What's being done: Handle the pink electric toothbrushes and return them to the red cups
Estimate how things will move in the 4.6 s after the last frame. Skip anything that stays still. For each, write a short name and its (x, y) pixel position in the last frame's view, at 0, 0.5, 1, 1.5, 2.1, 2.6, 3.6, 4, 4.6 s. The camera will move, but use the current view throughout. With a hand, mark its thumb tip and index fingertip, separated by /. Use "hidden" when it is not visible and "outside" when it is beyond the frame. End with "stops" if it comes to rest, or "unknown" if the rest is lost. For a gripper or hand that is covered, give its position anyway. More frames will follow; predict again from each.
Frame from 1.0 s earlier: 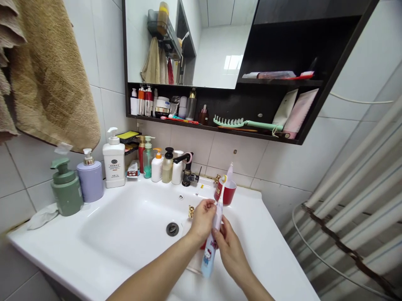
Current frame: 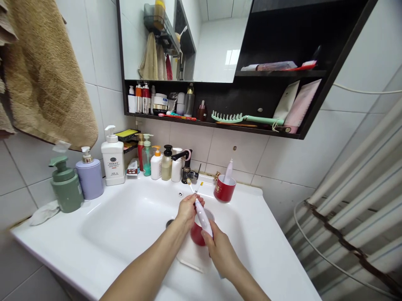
pink and blue electric toothbrush with cartoon print: (207, 230) (206, 239) (205, 234) (205, 238) (209, 226) (204, 228) (206, 244) (207, 243) (211, 245)
white toothbrush head with yellow bristles: (192, 187) (190, 188) (189, 188) (188, 189) (200, 188) (207, 188) stops
white toothbrush head with yellow bristles: (200, 186) (200, 186) (200, 186) (200, 186) (200, 186) (200, 186) (190, 190) (191, 188) (196, 187)
left hand: (196, 195)/(198, 197) (195, 195)/(196, 197) (195, 194)/(195, 196) (192, 193)/(193, 195) (209, 192)/(206, 190) (198, 192)/(198, 190) (194, 196)/(194, 197) (197, 199)/(198, 200) (202, 198)/(203, 201)
right hand: (203, 229)/(200, 225) (202, 228)/(199, 237) (200, 228)/(200, 234) (201, 232)/(198, 238) (206, 231)/(202, 223) (202, 237)/(200, 223) (201, 235)/(196, 233) (201, 233)/(198, 234) (204, 228)/(200, 232)

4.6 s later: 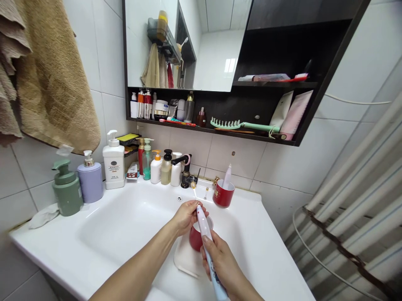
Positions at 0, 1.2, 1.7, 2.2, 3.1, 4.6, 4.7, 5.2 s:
pink and blue electric toothbrush with cartoon print: (209, 250) (206, 252) (210, 200) (206, 211) (260, 193) (248, 183) stops
red cup with gold handle: (198, 236) (198, 236) (202, 237) (203, 239) (248, 212) (246, 203) stops
white toothbrush head with yellow bristles: (195, 191) (192, 192) (224, 172) (212, 185) (271, 171) (245, 162) (245, 162) (256, 163)
left hand: (200, 203)/(201, 206) (199, 200)/(199, 206) (199, 225)/(201, 222) (200, 235)/(204, 234) (248, 207)/(249, 208) (229, 197)/(229, 193) (229, 197)/(229, 194) (227, 195)/(228, 195)
right hand: (203, 232)/(199, 236) (201, 234)/(199, 243) (207, 197)/(207, 198) (203, 212)/(201, 215) (254, 195)/(253, 194) (246, 184)/(250, 184) (246, 182)/(248, 183) (243, 184)/(250, 188)

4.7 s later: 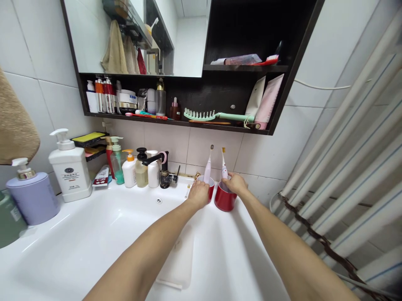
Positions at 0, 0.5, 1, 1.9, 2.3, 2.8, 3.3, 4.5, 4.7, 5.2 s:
pink and blue electric toothbrush: (207, 173) (208, 172) (192, 184) (179, 215) (169, 205) (174, 245) (170, 234) (170, 235) (170, 233) (164, 240)
red cup with gold handle: (208, 190) (208, 190) (198, 203) (183, 240) (183, 236) stops
white toothbrush head with yellow bristles: (224, 156) (233, 155) (230, 156) stops
white toothbrush head with yellow bristles: (211, 151) (211, 151) (193, 158) (180, 182) (153, 167) (159, 189) (161, 196) (182, 191) stops
left hand: (208, 194)/(208, 190) (206, 192)/(208, 192) (194, 209)/(195, 210) (179, 211)/(180, 203) (165, 194)/(165, 191) (162, 195)/(164, 197) (159, 198)/(160, 201) (179, 193)/(178, 195) (180, 191)/(178, 193) (184, 189)/(181, 189)
right hand: (225, 176)/(228, 176) (222, 178)/(229, 181) (222, 186)/(223, 186) (186, 236)/(186, 226) (180, 233)/(184, 216) (169, 243)/(169, 257) (167, 246)/(170, 253) (168, 250)/(168, 250) (169, 252)/(169, 248) (167, 260)/(166, 250)

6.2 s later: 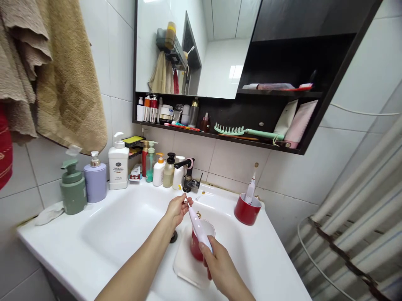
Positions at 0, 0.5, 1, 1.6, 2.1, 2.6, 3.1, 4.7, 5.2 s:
pink and blue electric toothbrush: (201, 234) (199, 233) (200, 234) (201, 245) (201, 245) (215, 215) (205, 216) (229, 182) (229, 182)
red cup with gold handle: (200, 242) (200, 242) (200, 242) (200, 242) (200, 242) (200, 242) (204, 245) (223, 197) (223, 197)
white toothbrush head with yellow bristles: (183, 194) (186, 201) (188, 200) (189, 192) (191, 192) (233, 176) (209, 187) (235, 163) (235, 163)
left hand: (186, 194)/(186, 196) (190, 193)/(187, 199) (192, 193)/(191, 203) (195, 195)/(196, 204) (197, 197)/(198, 205) (203, 213)/(204, 209) (200, 245)/(204, 247) (244, 217)/(230, 192) unknown
right hand: (202, 241)/(200, 249) (201, 242)/(198, 247) (201, 242)/(199, 247) (199, 238)/(196, 246) (199, 234)/(198, 247) (214, 207)/(212, 208) (202, 213)/(202, 218) (295, 251)/(302, 224) (281, 255)/(281, 236)

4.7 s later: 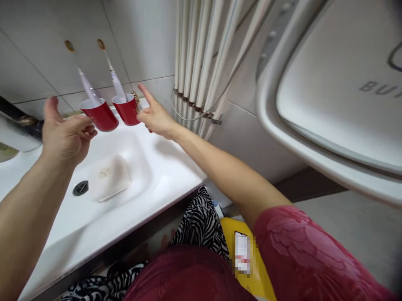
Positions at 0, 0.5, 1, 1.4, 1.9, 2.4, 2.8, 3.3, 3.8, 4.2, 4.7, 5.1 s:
pink and blue electric toothbrush with cartoon print: (119, 90) (119, 90) (119, 90) (119, 90) (119, 90) (116, 115) (105, 146) (82, 154) (75, 122) (108, 165) (97, 169) (89, 170)
red cup with gold handle: (128, 110) (128, 110) (128, 110) (128, 110) (133, 110) (128, 135) (118, 162) (119, 167) (117, 164) (114, 168) stops
white toothbrush head with yellow bristles: (104, 53) (104, 53) (104, 53) (104, 53) (104, 53) (107, 72) (97, 110) (46, 123) (64, 38) (27, 132) (32, 140) (26, 142)
right hand: (137, 111)/(138, 84) (100, 119)/(113, 104) (116, 95)/(112, 131) (112, 128)/(119, 151) (113, 140)/(116, 154) (130, 122)/(135, 118) (104, 142)/(111, 135) (71, 160)/(80, 154) (44, 116)/(58, 119) (66, 158)/(77, 168) (72, 169)/(75, 172) (67, 171)/(73, 176)

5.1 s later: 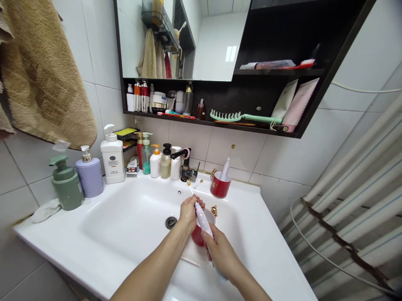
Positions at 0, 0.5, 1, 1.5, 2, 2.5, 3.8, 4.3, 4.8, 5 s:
pink and blue electric toothbrush with cartoon print: (207, 235) (203, 228) (205, 226) (213, 230) (210, 241) (213, 241) (215, 246) (212, 244) (208, 206) (207, 208)
white toothbrush head with yellow bristles: (191, 188) (198, 185) (207, 183) stops
white toothbrush head with yellow bristles: (199, 183) (199, 183) (199, 183) (196, 182) (194, 188) (197, 187) (201, 186) (205, 183) (214, 174) (213, 180)
left hand: (197, 195)/(199, 199) (201, 187)/(200, 190) (204, 186)/(202, 185) (199, 190)/(199, 194) (198, 189)/(196, 194) (202, 192)/(201, 197) (208, 194)/(208, 200) (211, 194)/(212, 200) (201, 234)/(204, 235) (204, 233)/(207, 239)
right hand: (203, 229)/(200, 233) (202, 235)/(198, 229) (204, 234)/(201, 225) (210, 230)/(206, 222) (205, 233)/(201, 234) (207, 231)/(203, 231) (209, 228)/(206, 232) (209, 224)/(205, 228) (206, 200)/(206, 203) (205, 207)/(204, 213)

